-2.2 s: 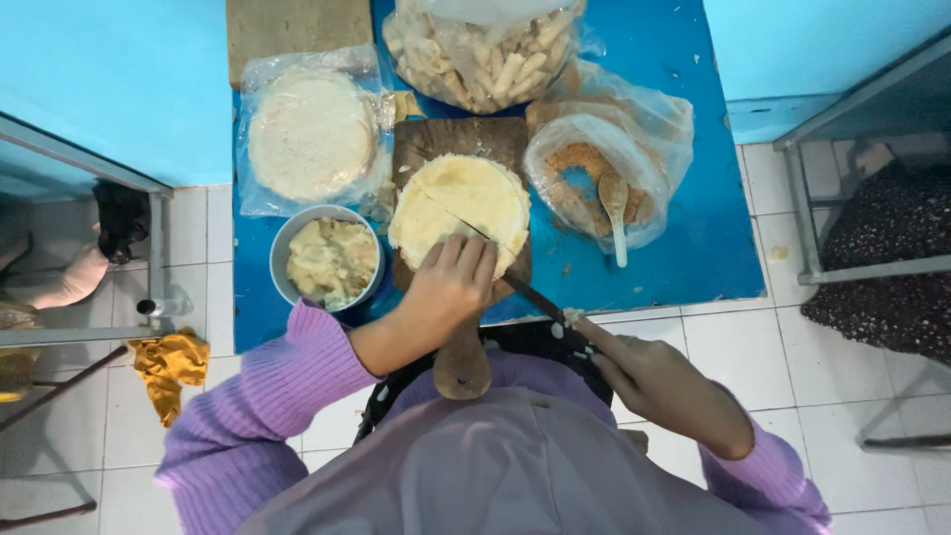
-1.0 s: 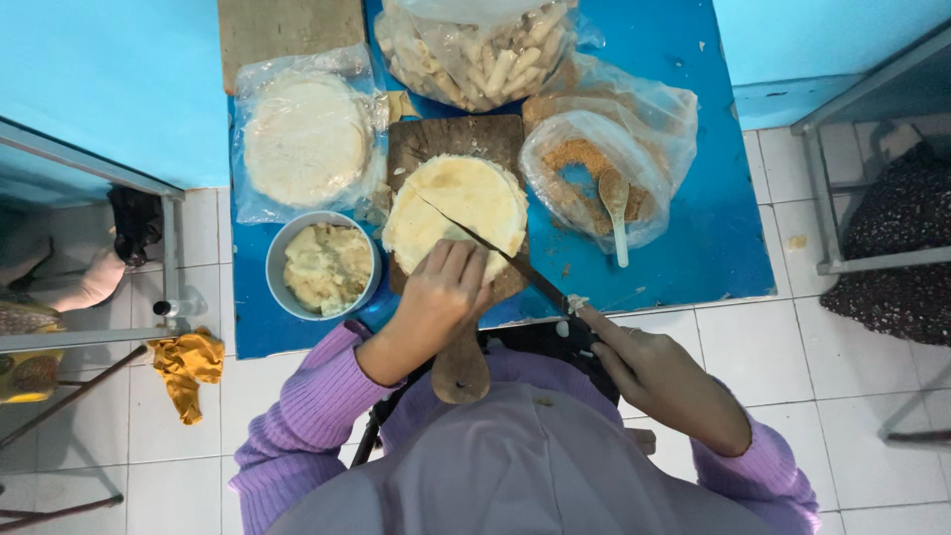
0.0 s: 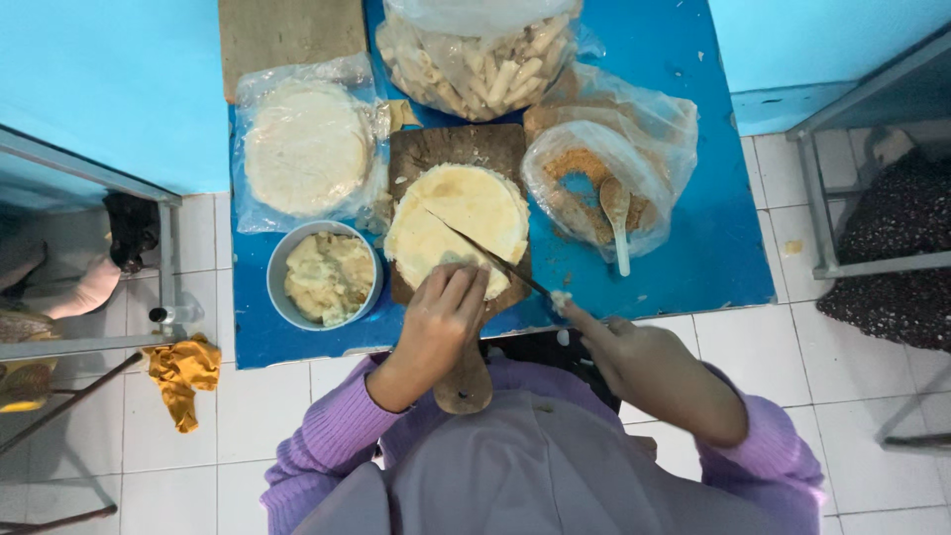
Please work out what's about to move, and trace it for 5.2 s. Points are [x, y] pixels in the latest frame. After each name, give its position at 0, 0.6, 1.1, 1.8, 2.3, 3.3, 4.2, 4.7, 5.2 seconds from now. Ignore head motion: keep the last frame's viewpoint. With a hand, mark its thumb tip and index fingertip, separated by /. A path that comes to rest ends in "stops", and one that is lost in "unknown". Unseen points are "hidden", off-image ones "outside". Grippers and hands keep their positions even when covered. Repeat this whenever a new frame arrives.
dark-bladed knife with wooden handle: [526, 279] [510, 280] [492, 255] [485, 247] [474, 242] [470, 228] [495, 243] [511, 262] [505, 260]
stack of pale yellow pastry wrappers: [428, 245] [422, 246] [425, 247] [426, 248] [427, 248] [428, 245] [439, 246] [443, 269] [447, 254]
left hand: [478, 305]/[484, 265] [479, 308]/[477, 252] [479, 307]/[472, 253] [496, 302]/[464, 239] [497, 300]/[467, 237] [498, 293]/[474, 233] [503, 288]/[471, 238] [430, 240]/[411, 205] [435, 235]/[408, 189]
right hand: [593, 349]/[567, 297] [565, 347]/[546, 300] [543, 319]/[523, 272] [534, 302]/[515, 258] [514, 292]/[496, 242] [514, 294]/[486, 234] [548, 311]/[517, 257] [555, 321]/[539, 271] [548, 320]/[532, 273]

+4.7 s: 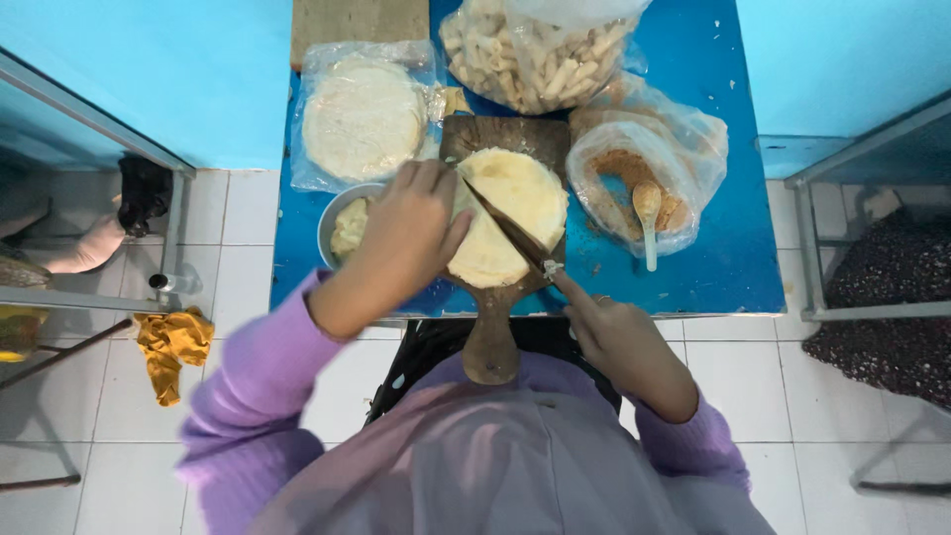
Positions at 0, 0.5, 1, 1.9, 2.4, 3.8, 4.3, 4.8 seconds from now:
dark-bladed knife with wooden handle: [533, 256] [527, 254] [512, 240] [504, 231] [580, 249] [631, 237] [576, 106] [592, 123]
stack of pale yellow pastry wrappers: [478, 247] [472, 243] [467, 242] [466, 241] [389, 114] [374, 117] stops
stack of pale yellow pastry wrappers: [522, 189] [522, 189] [522, 189] [522, 189] [522, 189] [525, 189] [521, 220] [518, 260]
left hand: [461, 224]/[447, 189] [458, 226]/[437, 180] [452, 207]/[438, 182] [452, 219]/[444, 193] [359, 82]/[352, 70] [495, 171]/[476, 128] [526, 214]/[518, 123] [515, 297]/[520, 242]
right hand: [570, 317]/[559, 267] [562, 316]/[552, 269] [544, 293]/[534, 249] [536, 282]/[526, 239] [601, 306]/[612, 255] [609, 275]/[678, 223] [560, 205]/[658, 70] [557, 226]/[658, 99]

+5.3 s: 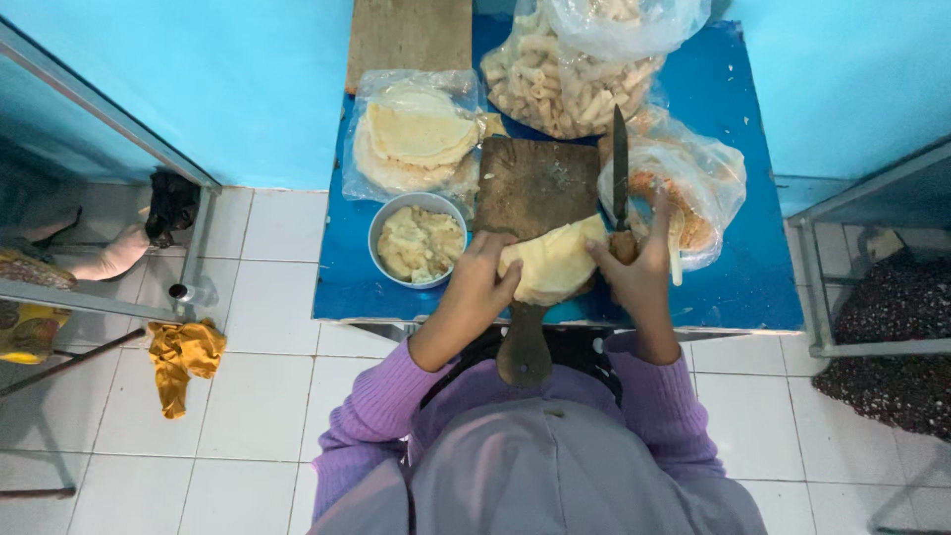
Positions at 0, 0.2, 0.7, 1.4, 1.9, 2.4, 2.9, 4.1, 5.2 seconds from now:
dark-bladed knife with wooden handle: [620, 186] [608, 199] [609, 264] [603, 257] [575, 273] [563, 276] [555, 265] [553, 269] [543, 257]
left hand: [518, 262]/[514, 238] [524, 266]/[510, 239] [547, 297]/[544, 235] [534, 298]/[515, 243] [548, 317]/[546, 268] [559, 328]/[550, 276] [555, 327]/[550, 277] [533, 308]/[539, 280] [531, 292]/[533, 273]
right hand: [588, 244]/[661, 187] [597, 248]/[664, 194] [612, 310]/[633, 257] [618, 331]/[623, 280] [600, 345]/[599, 295] [585, 349]/[588, 297] [589, 343]/[580, 287] [573, 343]/[575, 295] [567, 329]/[565, 281]

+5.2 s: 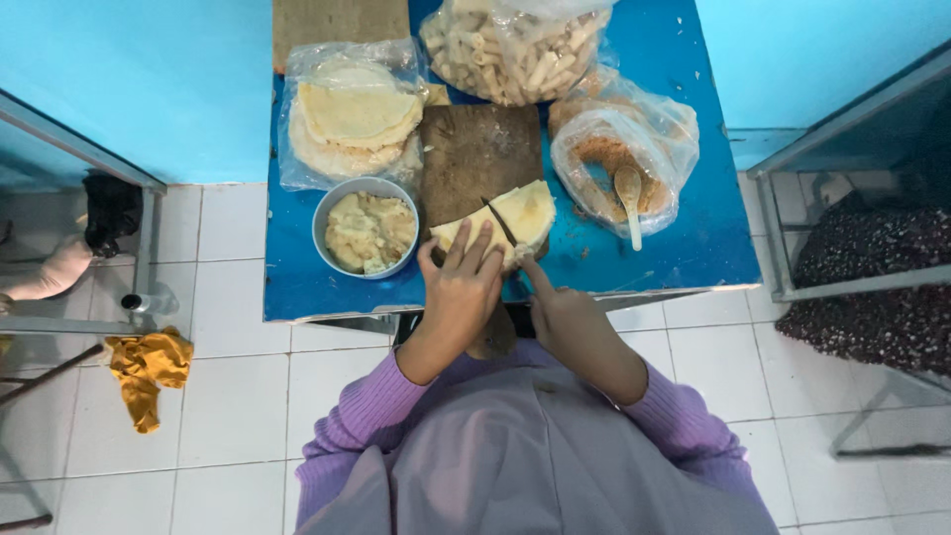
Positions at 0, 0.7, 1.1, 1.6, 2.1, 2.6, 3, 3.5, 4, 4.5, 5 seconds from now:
dark-bladed knife with wooden handle: [507, 232] [536, 279] [551, 295] [586, 334] [590, 332] [587, 331] [590, 330] [590, 327] [571, 323] stops
stack of pale yellow pastry wrappers: [499, 224] [509, 228] [512, 231] [511, 218] [530, 220] [531, 219] [534, 218] [523, 217] [452, 124] [456, 134] [456, 134]
left hand: [498, 269]/[498, 250] [506, 262]/[491, 238] [499, 248]/[473, 220] [491, 208]/[478, 189] [518, 205]/[503, 193] [511, 207]/[499, 202] [526, 220]/[496, 202] [508, 234]/[483, 168] [442, 119]/[440, 67] [437, 99]/[434, 74] [386, 131]/[384, 99]
right hand: [537, 303]/[531, 254] [572, 356]/[564, 295] [587, 363]/[578, 307] [635, 385]/[614, 315] [630, 382]/[613, 312] [629, 377]/[611, 310] [632, 377]/[614, 308] [632, 375]/[614, 308] [616, 367]/[596, 304] [609, 363]/[593, 300] [607, 364]/[590, 304]

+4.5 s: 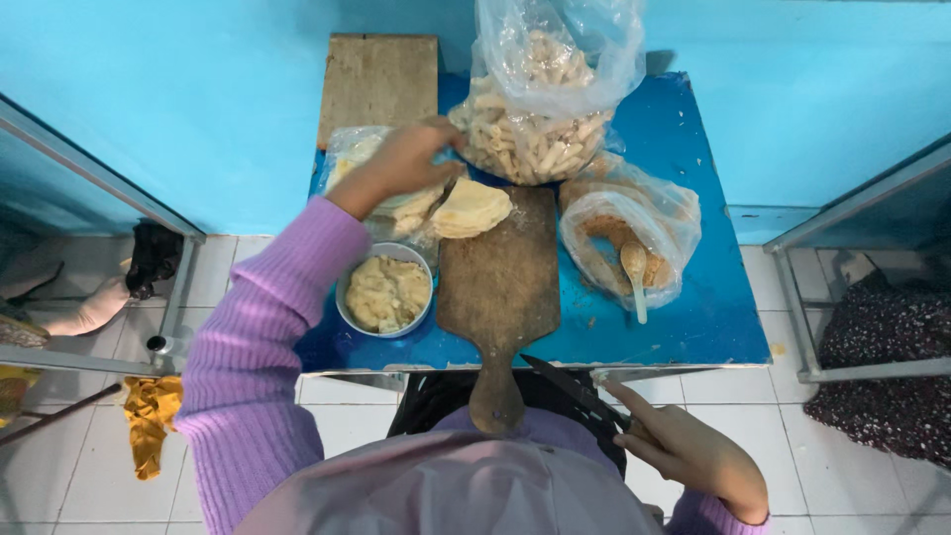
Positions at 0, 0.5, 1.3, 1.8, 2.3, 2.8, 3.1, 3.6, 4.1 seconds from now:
dark-bladed knife with wooden handle: [575, 391] [574, 389] [652, 308] [579, 304] [575, 288] [655, 243] [640, 231] [585, 236] [596, 280]
stack of pale yellow pastry wrappers: [401, 196] [400, 191] [453, 291] [520, 365] [516, 372] [550, 356] [524, 344] [508, 300] [513, 295]
left hand: [459, 173]/[457, 151] [411, 199]/[411, 170] [473, 281]/[465, 243] [515, 359]/[516, 313] [547, 349]/[535, 298] [544, 374]/[533, 336] [510, 354]/[503, 331] [510, 310]/[490, 280] [501, 339]/[513, 305]
right hand: [619, 438]/[602, 370] [616, 439]/[600, 374] [623, 380]/[707, 301] [550, 409]/[616, 255] [552, 362]/[621, 247] [605, 339]/[713, 243] [599, 314]/[697, 237] [576, 270]/[622, 221] [604, 345]/[631, 288]

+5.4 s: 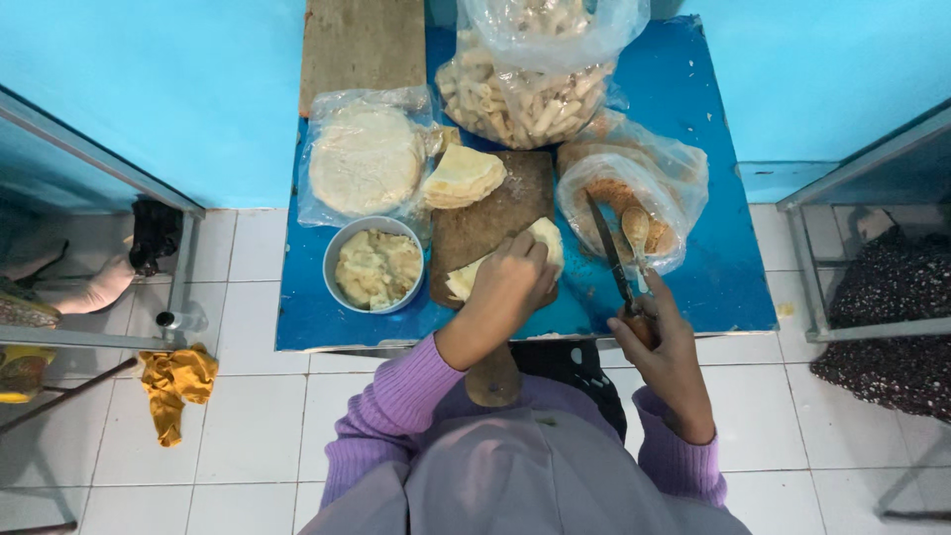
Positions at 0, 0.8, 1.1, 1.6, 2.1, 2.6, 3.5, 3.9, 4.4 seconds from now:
dark-bladed knife with wooden handle: [614, 259] [611, 263] [589, 282] [583, 284] [586, 285] [548, 290] [397, 275] [291, 251] [352, 219]
left hand: [550, 275]/[539, 262] [546, 262]/[542, 251] [508, 282]/[507, 262] [504, 310]/[494, 280] [534, 328]/[533, 295] [521, 317]/[514, 280] [438, 319]/[456, 303] [392, 301]/[319, 279] [429, 298]/[350, 247]
right hand: [611, 323]/[642, 265] [609, 322]/[643, 266] [603, 339]/[610, 288] [603, 345]/[607, 292] [614, 350]/[614, 296] [580, 347]/[589, 280] [461, 334]/[472, 256] [454, 301]/[431, 263] [461, 305]/[442, 269]

